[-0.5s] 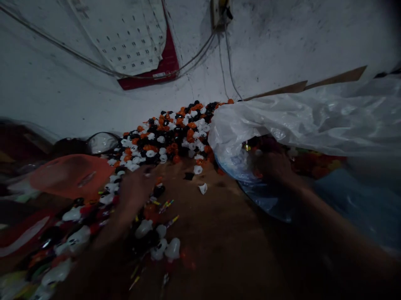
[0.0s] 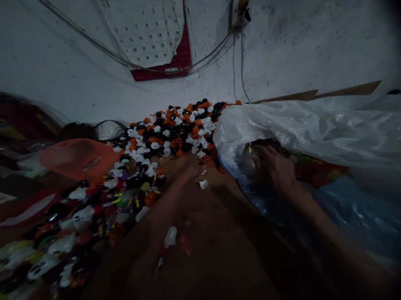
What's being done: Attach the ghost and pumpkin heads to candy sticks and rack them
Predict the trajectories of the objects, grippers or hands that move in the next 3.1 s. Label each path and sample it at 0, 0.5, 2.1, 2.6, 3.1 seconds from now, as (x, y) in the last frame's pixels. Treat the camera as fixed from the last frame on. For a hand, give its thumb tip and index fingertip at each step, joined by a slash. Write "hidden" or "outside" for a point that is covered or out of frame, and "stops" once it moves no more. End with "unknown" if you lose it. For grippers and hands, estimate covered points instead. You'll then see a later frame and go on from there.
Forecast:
right hand: (256, 161)/(254, 149) (214, 212)/(210, 206) unknown

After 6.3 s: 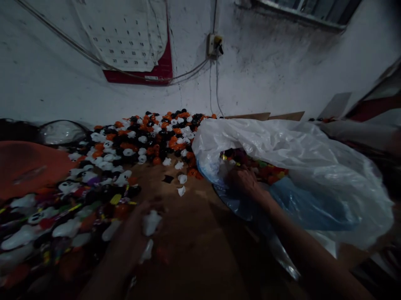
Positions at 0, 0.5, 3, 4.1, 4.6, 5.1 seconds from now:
white ghost head: (151, 222) (194, 207) hidden hidden hidden hidden
left hand: (160, 203)/(164, 198) (191, 199)/(196, 201) (167, 162)/(170, 161) unknown

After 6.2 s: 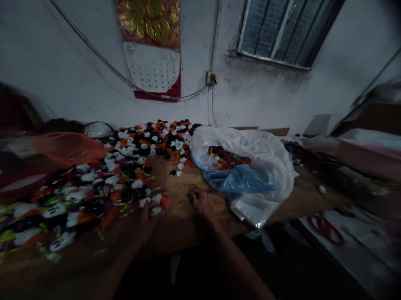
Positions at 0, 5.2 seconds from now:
left hand: (163, 211)/(158, 206) (175, 175)/(176, 185)
right hand: (189, 192)/(190, 196) (185, 183)/(186, 185)

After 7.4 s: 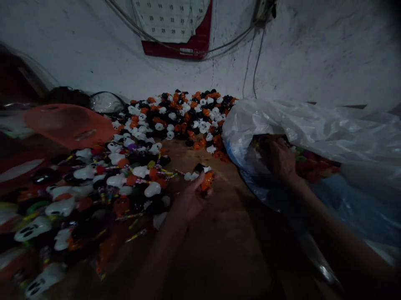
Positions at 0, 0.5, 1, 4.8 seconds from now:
left hand: (206, 173)/(211, 173) (207, 174)/(207, 175) (208, 177)/(211, 185) unknown
right hand: (260, 150)/(263, 143) (223, 196)/(214, 182) (231, 190)/(225, 182) unknown

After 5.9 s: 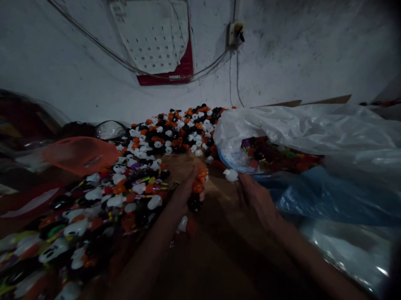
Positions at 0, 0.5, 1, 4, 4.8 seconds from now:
bunch of orange and black heads: (199, 186) (208, 204) (211, 206) hidden (214, 205)
white-tipped candy stick: (232, 175) (223, 194) (233, 192) hidden hidden
left hand: (199, 166)/(205, 179) (208, 183)/(216, 185) (208, 187)/(215, 191) unknown
right hand: (242, 183)/(237, 179) (227, 201)/(226, 198) (238, 201)/(238, 195) (220, 205)/(224, 207) (226, 208)/(230, 210)

